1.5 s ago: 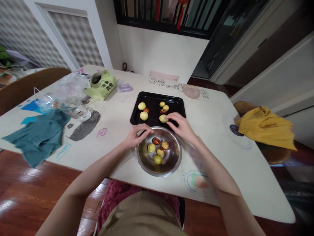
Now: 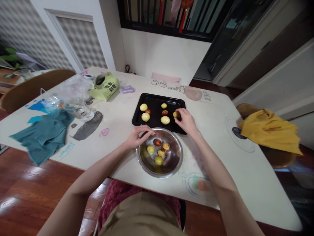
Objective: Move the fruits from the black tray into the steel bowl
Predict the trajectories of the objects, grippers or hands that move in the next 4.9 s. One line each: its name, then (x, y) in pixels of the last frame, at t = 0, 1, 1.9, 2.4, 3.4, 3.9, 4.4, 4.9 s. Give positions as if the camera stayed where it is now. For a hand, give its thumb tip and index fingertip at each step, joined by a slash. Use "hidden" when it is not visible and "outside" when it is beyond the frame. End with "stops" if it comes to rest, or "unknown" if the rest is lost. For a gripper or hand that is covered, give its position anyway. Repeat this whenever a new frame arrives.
large round yellow fruit: (146, 117) (146, 117) (146, 117) (146, 116) (156, 114) (160, 113) stops
small yellow jujube: (176, 115) (151, 157) stops
dark red jujube: (148, 111) (148, 111) (148, 111) (148, 111) (153, 111) (170, 146) (170, 155) (166, 153)
left hand: (152, 133)/(154, 136) (148, 130)/(150, 133) (149, 129)/(151, 131) (148, 117)/(149, 113) (153, 114)/(154, 110) (168, 150)/(171, 143) (169, 152)/(172, 152) (164, 161)/(169, 151)
right hand: (175, 119)/(174, 113) (151, 162)/(145, 158) (157, 147)/(154, 143) (177, 153)/(170, 149) (179, 155)/(172, 153) (183, 152)/(174, 149) (182, 153)/(174, 151) (176, 160)/(170, 158)

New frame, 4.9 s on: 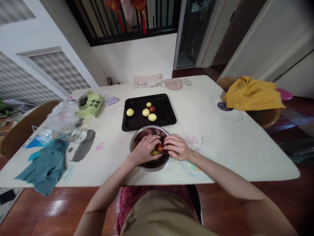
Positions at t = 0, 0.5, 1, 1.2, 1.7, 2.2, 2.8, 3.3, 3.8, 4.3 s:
dark red jujube: (159, 147) (159, 150) (155, 152) stops
red and yellow mottled jujube: (153, 109) (153, 109) (153, 109) (153, 109) (155, 112) (156, 131) (159, 143) stops
left hand: (160, 155)/(162, 145) (158, 157)/(161, 145) (146, 135)/(149, 133) (143, 132)/(147, 132) stops
right hand: (168, 151)/(163, 150) (169, 148)/(162, 147) (161, 113)/(154, 112) (158, 110)/(150, 108) (157, 115)/(151, 112) (160, 134)/(155, 131) (164, 146)/(156, 144) (164, 144)/(159, 145) (161, 140)/(158, 141) (159, 112)/(156, 112)

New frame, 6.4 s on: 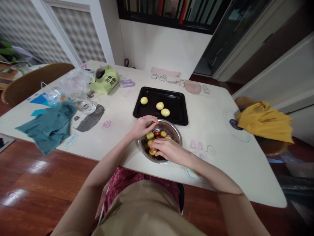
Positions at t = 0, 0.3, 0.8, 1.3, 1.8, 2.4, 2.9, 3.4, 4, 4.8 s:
large oval yellow fruit: (165, 112) (165, 112) (165, 112) (165, 112) (165, 112) (165, 112) (169, 112) (159, 130) (157, 135) (158, 134)
left hand: (157, 123)/(159, 125) (157, 124)/(159, 125) (157, 124)/(159, 125) (158, 127)/(159, 130) (158, 128)/(158, 132) (156, 121)/(157, 123) stops
right hand: (154, 153)/(151, 153) (156, 153)/(152, 150) (161, 146)/(157, 145) (167, 133)/(163, 133) (166, 128)/(162, 128) (165, 116)/(163, 109) (168, 116)/(165, 109) (161, 134)/(155, 128) (159, 140)/(153, 132) (165, 111)/(162, 105)

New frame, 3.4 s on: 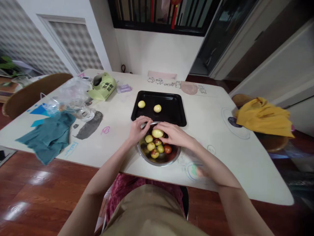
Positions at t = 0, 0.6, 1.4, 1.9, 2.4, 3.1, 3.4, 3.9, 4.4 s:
large oval yellow fruit: (158, 133) (156, 138) (156, 137) (156, 137) (156, 137) (156, 137) (155, 137) (154, 137) (155, 140)
large round yellow fruit: (158, 108) (158, 108) (158, 108) (158, 109) (162, 109) (169, 134) (166, 137) stops
left hand: (151, 121)/(153, 124) (151, 122)/(153, 125) (151, 122)/(153, 125) (152, 122)/(154, 125) (155, 128)/(159, 128) (159, 145)/(163, 136) (156, 141)/(160, 135) (158, 142)/(161, 134) (159, 145)/(161, 134)
right hand: (160, 136)/(153, 131) (157, 143)/(151, 136) (162, 114)/(159, 108) (159, 114)/(155, 107) (162, 114)/(158, 107) (169, 139)/(164, 133) (167, 141)/(164, 135) (165, 143)/(162, 134) (166, 142)/(162, 132)

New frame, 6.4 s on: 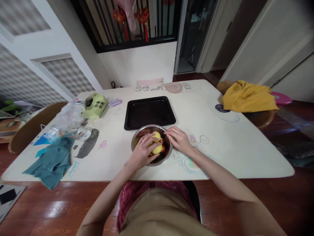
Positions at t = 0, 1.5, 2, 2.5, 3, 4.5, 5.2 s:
left hand: (158, 153)/(164, 144) (158, 154)/(163, 141) (159, 156)/(160, 146) (154, 155)/(157, 145) (153, 154)/(156, 145) (156, 158)/(157, 139) (152, 148)/(152, 136)
right hand: (167, 135)/(163, 136) (167, 136)/(163, 136) (167, 136)/(163, 136) (164, 148)/(160, 146) (159, 156)/(159, 153) (165, 147)/(164, 150) (158, 150)/(162, 146)

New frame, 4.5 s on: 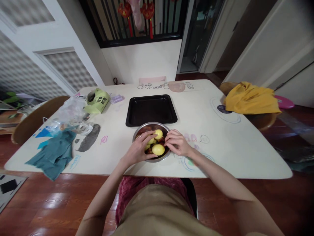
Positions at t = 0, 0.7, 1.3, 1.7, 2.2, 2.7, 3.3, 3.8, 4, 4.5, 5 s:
large oval yellow fruit: (158, 149) (156, 142) stops
large round yellow fruit: (158, 134) (158, 134) (158, 134) (158, 134) (158, 134) (158, 133) (151, 133) stops
large round yellow fruit: (152, 141) (149, 137) (148, 138) (148, 138) (145, 139) stops
left hand: (157, 155)/(158, 136) (153, 145)/(154, 133) (149, 145)/(152, 135) (147, 146)/(150, 135) (144, 146)/(147, 136) (148, 146)/(151, 135) (147, 146)/(149, 135) (143, 143)/(144, 133) (138, 140)/(138, 131) (134, 142)/(139, 134) (142, 160)/(143, 136)
right hand: (166, 145)/(165, 148) (159, 147)/(163, 143) (160, 147)/(161, 138) (157, 151)/(155, 138) (156, 150)/(152, 139) (161, 134)/(155, 129) (151, 131)/(149, 130) (155, 126)/(153, 126) (165, 125)/(162, 125) (173, 138)/(167, 134) (171, 146)/(163, 139)

